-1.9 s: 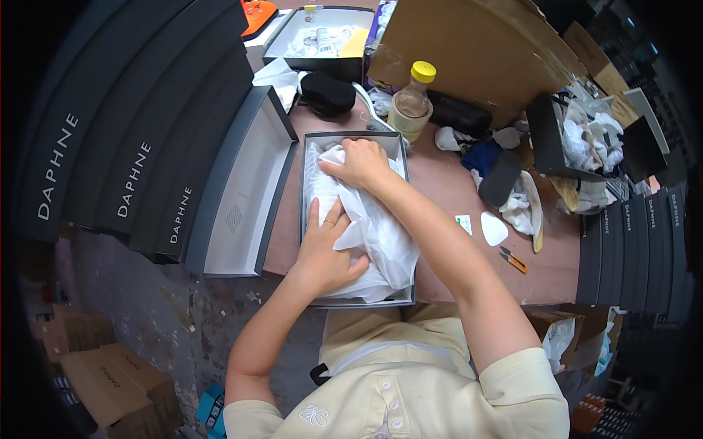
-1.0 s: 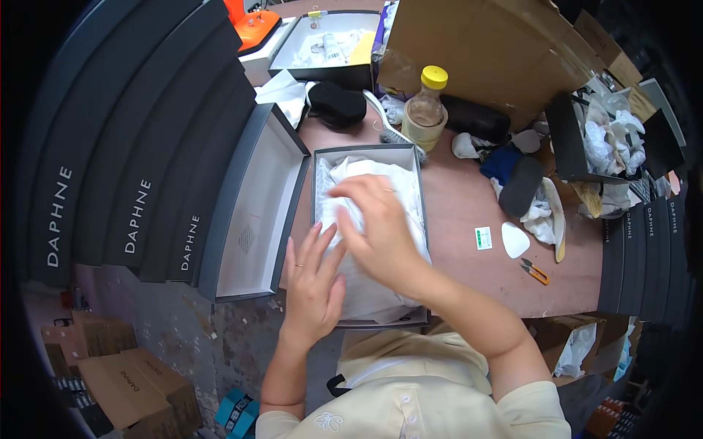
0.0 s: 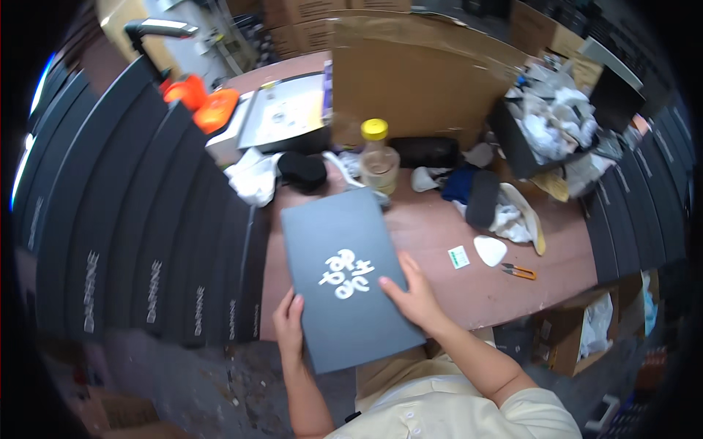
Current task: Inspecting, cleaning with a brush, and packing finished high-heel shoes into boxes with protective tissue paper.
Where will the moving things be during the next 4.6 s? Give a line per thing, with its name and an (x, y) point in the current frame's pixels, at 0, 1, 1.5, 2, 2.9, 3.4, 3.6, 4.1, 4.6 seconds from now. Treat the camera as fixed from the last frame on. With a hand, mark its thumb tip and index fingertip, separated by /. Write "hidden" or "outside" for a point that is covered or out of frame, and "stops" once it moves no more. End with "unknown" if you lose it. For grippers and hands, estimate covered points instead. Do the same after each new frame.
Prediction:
grey shoebox base: (349, 288) (591, 294) hidden hidden hidden hidden hidden hidden hidden
grey shoebox lid with white logo: (349, 278) (597, 251) (594, 238) stops
grey shoebox base: hidden hidden (117, 199) (109, 227) (410, 315) (354, 287) (354, 287) (354, 287) (398, 298)
grey shoebox lid with white logo: hidden hidden (75, 163) (72, 183) (401, 288) (403, 253) (326, 268) (262, 278) (254, 282)
left hand: (296, 296)/(297, 286) (582, 255)/(560, 234) (478, 278)/(474, 250) (105, 281)/(83, 297) (333, 344)/(329, 343) (374, 327)/(370, 304) (309, 338)/(296, 317) (277, 336)/(243, 338) (383, 330)/(365, 296)
right hand: (380, 280)/(394, 250) (601, 335)/(597, 323) (607, 300)/(624, 305) (437, 303)/(432, 288) (461, 285)/(452, 275) (449, 284)/(444, 265) (388, 286)/(371, 264) (276, 295)/(271, 291) (405, 242)/(385, 235)

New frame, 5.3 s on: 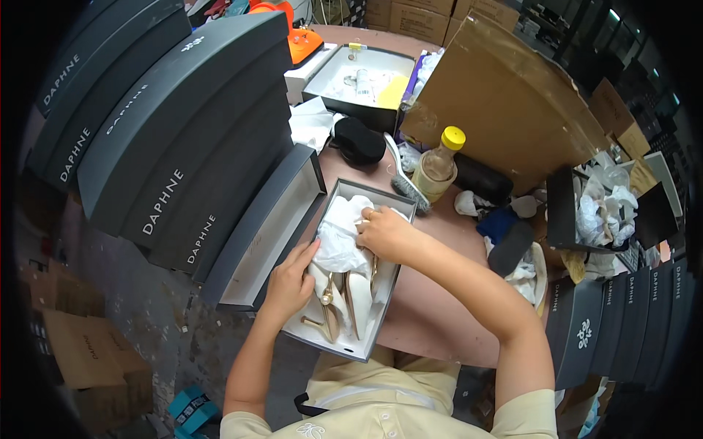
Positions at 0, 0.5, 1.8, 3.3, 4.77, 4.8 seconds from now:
grey shoebox base: (349, 271) (329, 258) stops
white tissue paper sheet: (343, 239) (360, 236) (347, 237) (327, 235) stops
white slingback high-heel shoe: (359, 299) (432, 265) (458, 278) stops
white slingback high-heel shoe: (327, 302) (327, 302) (390, 330) (376, 365) (375, 386) (374, 387)
crumpled white paper wad: hidden hidden hidden (404, 348) (511, 367) (509, 370)
left hand: (308, 272)/(317, 240) (345, 255)/(341, 211) (346, 254)/(348, 235) (364, 347)/(378, 363) (322, 373)/(350, 396) (320, 374)/(347, 397)
right hand: (371, 244)/(368, 241) (507, 268)/(505, 250) (411, 373)/(409, 345) (407, 357)/(405, 337) (539, 363)/(515, 340) (536, 366)/(511, 343)

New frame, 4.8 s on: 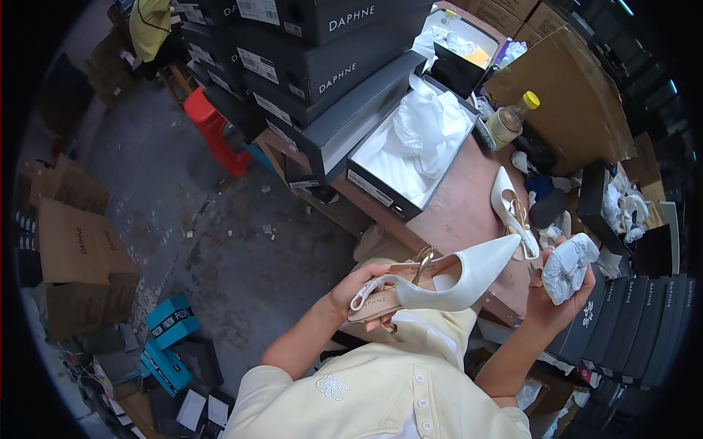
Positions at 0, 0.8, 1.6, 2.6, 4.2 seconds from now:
white slingback high-heel shoe: (439, 282) (452, 285) (469, 234) (464, 221) (471, 226)
crumpled white paper wad: (569, 267) (558, 280) (497, 235) (465, 218) (472, 207)
left hand: (381, 264)/(406, 293) (392, 268)/(419, 289) (450, 277)/(444, 233) (443, 255)/(451, 247) (458, 239)/(460, 225)
right hand: (589, 266)/(574, 237) (576, 273)/(561, 251) (512, 234)/(511, 219) (464, 240)/(464, 220) (481, 183)/(491, 159)

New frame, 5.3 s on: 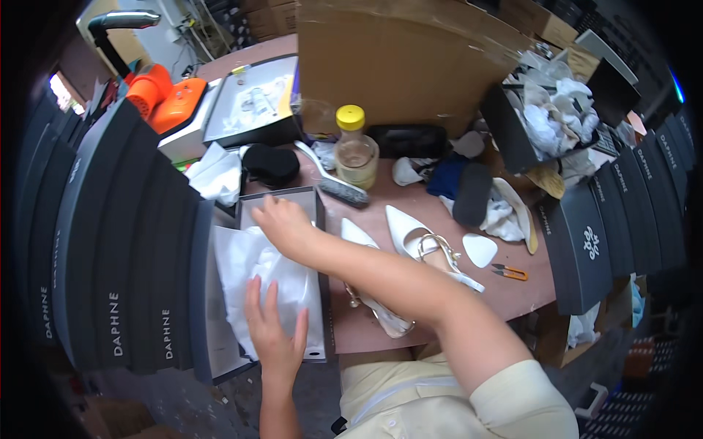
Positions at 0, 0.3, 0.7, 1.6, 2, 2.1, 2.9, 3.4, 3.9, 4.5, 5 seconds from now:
white slingback high-heel shoe: (426, 247) (431, 255) (412, 246) (430, 244) (418, 247) (418, 247) (431, 259) (432, 275) (421, 307) (469, 279) (453, 290)
white slingback high-heel shoe: (371, 280) (371, 280) (371, 280) (371, 280) (371, 280) (371, 280) (378, 282) (385, 290) (375, 314) stops
crumpled white paper wad: (366, 267) (361, 262) (361, 262) (361, 262) (361, 262) (361, 262) (363, 263) (372, 274) (364, 294) (364, 302) hidden
crumpled white paper wad: hidden (435, 201) (417, 226) (432, 243) (419, 248) (420, 247) (424, 246) (427, 266) hidden hidden (446, 283)
left hand: (299, 308)/(280, 288) (422, 264)/(409, 234) (481, 289)/(448, 256) (480, 285)/(469, 265) (468, 292)/(460, 273) (468, 292)/(461, 271) (405, 321)/(394, 306) (406, 324)/(403, 306) (364, 371)/(386, 350) (380, 368)/(390, 350) (361, 354)/(378, 349)
right hand: (275, 222)/(276, 215) (430, 204)/(443, 187) (414, 228)/(412, 213) (449, 251)/(431, 231) (436, 253)/(427, 239) (434, 249)/(428, 235) (445, 309)/(441, 296) (435, 323)/(431, 306) (428, 371)/(448, 349) (526, 298)/(490, 307) (490, 322)/(495, 302)

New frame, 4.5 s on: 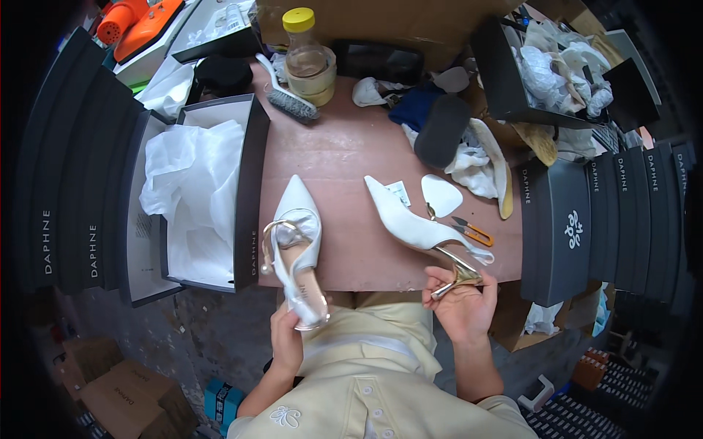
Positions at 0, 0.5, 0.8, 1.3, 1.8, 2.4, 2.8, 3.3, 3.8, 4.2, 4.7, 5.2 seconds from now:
white slingback high-heel shoe: (423, 228) (402, 237) (422, 222) (382, 226) (379, 246) (384, 244) (381, 240) (407, 216) (401, 219) stops
white slingback high-heel shoe: (297, 247) (303, 245) (309, 251) (290, 250) (284, 266) (304, 262) (313, 258) (318, 244) (321, 223) (321, 195) (336, 164) (324, 149)
crumpled white paper wad: hidden (391, 225) hidden hidden hidden hidden hidden hidden (385, 205) stops
white and yellow insole-shaped cleaning pad: (495, 165) (495, 165) (495, 165) (495, 165) (495, 165) (495, 165) (495, 165) (495, 165) (490, 150) (549, 244) (424, 299) (403, 283)
left hand: (297, 310)/(315, 291) (285, 289)/(305, 287) (307, 299)/(335, 282) (309, 299)/(324, 315) (309, 317)/(321, 345) (326, 306)/(344, 330) (331, 302)/(352, 313) (322, 281)/(344, 271) (316, 285)/(337, 264) (344, 303)/(372, 233) (335, 315)/(389, 232) (326, 284)/(368, 195)
right hand: (486, 269)/(441, 267) (437, 286)/(449, 263) (465, 266)/(449, 256) (425, 291)/(383, 309) (441, 303)/(372, 331) (429, 313)/(372, 335) (419, 309)/(371, 323) (411, 281)/(419, 257) (493, 164)/(503, 153) (567, 225)/(548, 197) (447, 268)/(409, 234) (389, 290)/(372, 275)

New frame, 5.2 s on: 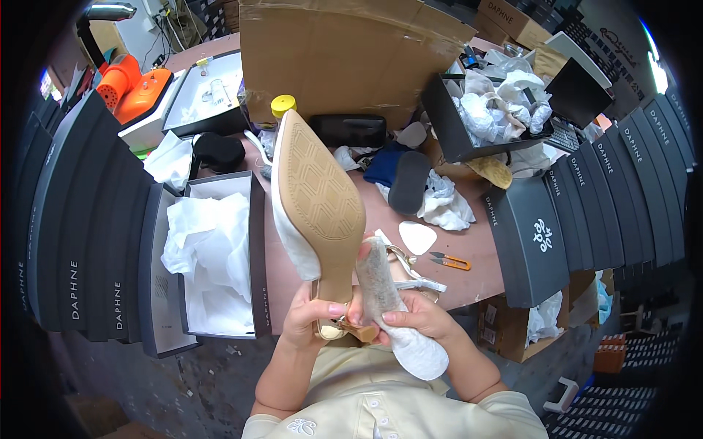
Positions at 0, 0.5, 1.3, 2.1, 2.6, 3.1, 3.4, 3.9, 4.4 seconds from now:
white slingback high-heel shoe: (319, 214) (314, 267) (316, 301) (314, 312) (311, 313) (311, 312) (315, 309) (317, 312) (320, 314)
white and yellow insole-shaped cleaning pad: (395, 309) (297, 80) (397, 102) (295, 305) (295, 283) (287, 312) (291, 341) (291, 325) (312, 299)
clear bottle with yellow cap: (282, 115) (282, 115) (351, 80) (293, 131) stops
left hand: (335, 310)/(356, 244) (309, 335)/(350, 303) (287, 329)/(345, 339) (289, 330)/(331, 342) (285, 329)/(323, 344) (289, 331)/(325, 342) (288, 329)/(325, 335) (289, 333)/(324, 337) (299, 331)/(336, 338)
right hand: (385, 315)/(369, 308) (315, 114)/(320, 109) (408, 71)/(418, 74) (325, 310)/(324, 298) (316, 288)/(317, 280) (303, 309)/(296, 301) (323, 320)/(314, 313) (331, 327)/(321, 315) (340, 325)/(337, 314)

